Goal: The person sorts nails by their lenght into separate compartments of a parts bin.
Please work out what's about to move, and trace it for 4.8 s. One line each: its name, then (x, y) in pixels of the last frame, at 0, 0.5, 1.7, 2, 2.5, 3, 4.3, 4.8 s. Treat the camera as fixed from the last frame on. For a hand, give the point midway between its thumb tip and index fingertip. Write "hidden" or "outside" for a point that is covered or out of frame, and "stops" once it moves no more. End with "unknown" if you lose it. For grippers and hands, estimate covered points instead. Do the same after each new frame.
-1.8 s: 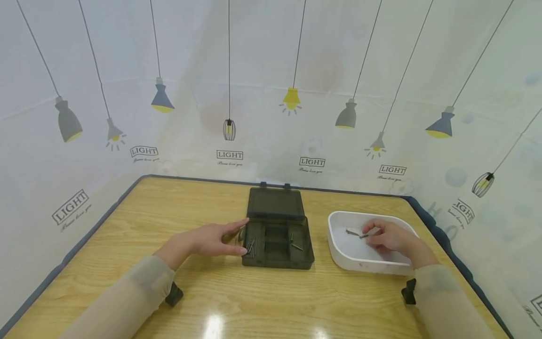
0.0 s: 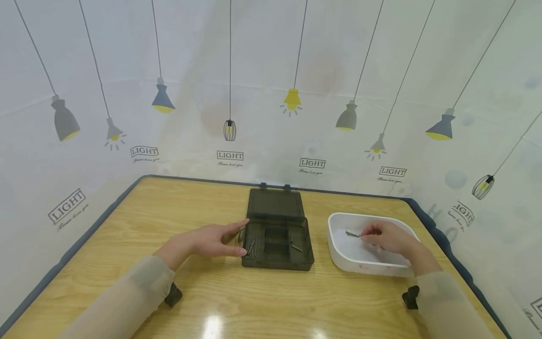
short metal nail: (365, 234) (354, 224) (318, 220) (310, 226) (304, 229) (300, 234) stops
right hand: (358, 236) (343, 223) (310, 220) (305, 223) (300, 227) (313, 221) (350, 238) (351, 241)

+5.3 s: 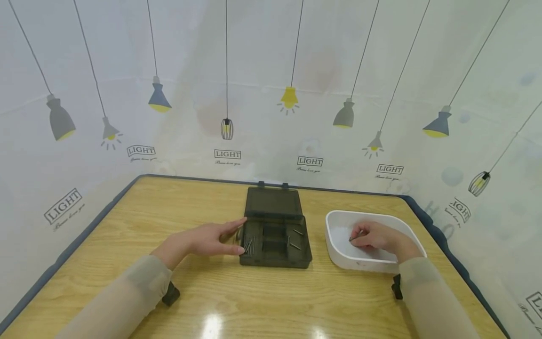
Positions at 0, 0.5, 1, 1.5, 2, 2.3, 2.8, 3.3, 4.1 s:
short metal nail: (355, 237) (356, 234) (352, 224) (341, 223) (333, 221) (326, 221) (311, 224) (304, 227) (291, 244)
right hand: (349, 239) (350, 235) (342, 223) (332, 222) (326, 221) (320, 220) (307, 222) (303, 224) (337, 219)

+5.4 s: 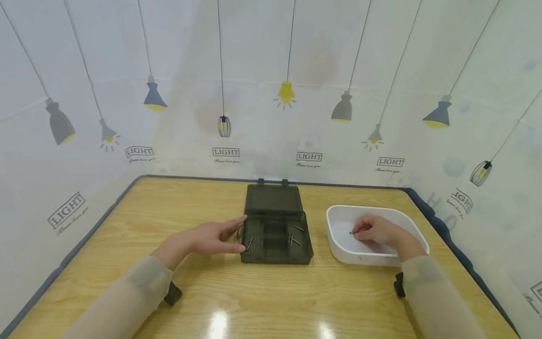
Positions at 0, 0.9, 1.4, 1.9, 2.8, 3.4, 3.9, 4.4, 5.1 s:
short metal nail: (355, 232) (354, 231) (350, 219) (342, 217) (321, 218) (306, 224) (291, 235) stops
white plastic tray: (376, 234) (376, 234) (376, 234) (376, 234) (376, 234) (376, 234) (385, 234) stops
right hand: (352, 233) (350, 231) (343, 217) (333, 215) (312, 219) (303, 223) (310, 221) (304, 200) (300, 202)

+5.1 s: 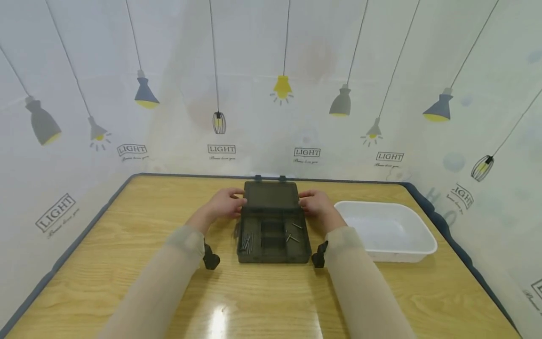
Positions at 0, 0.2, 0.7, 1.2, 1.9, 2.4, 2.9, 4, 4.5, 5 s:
dark plastic parts bin with hinged lid: (273, 221) (272, 221) (272, 221) (272, 217) (272, 214) (274, 215) (275, 229) (274, 237) stops
left hand: (248, 196) (249, 197) (246, 199) (246, 196) (244, 189) (246, 186) (249, 199) (248, 236) (248, 237) (266, 245)
right hand: (298, 199) (297, 201) (298, 201) (298, 198) (300, 192) (303, 187) (306, 203) (302, 238) (300, 238) (286, 247)

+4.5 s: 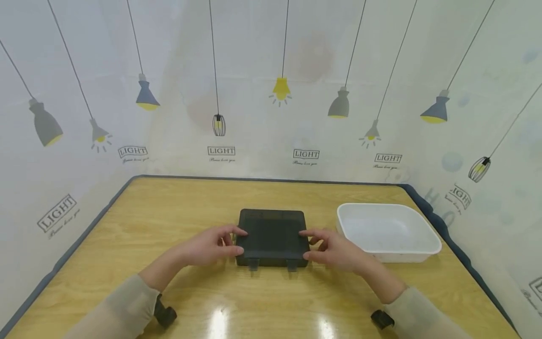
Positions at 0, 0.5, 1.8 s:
left hand: (247, 237) (265, 245) (263, 248)
right hand: (299, 238) (285, 247) (283, 247)

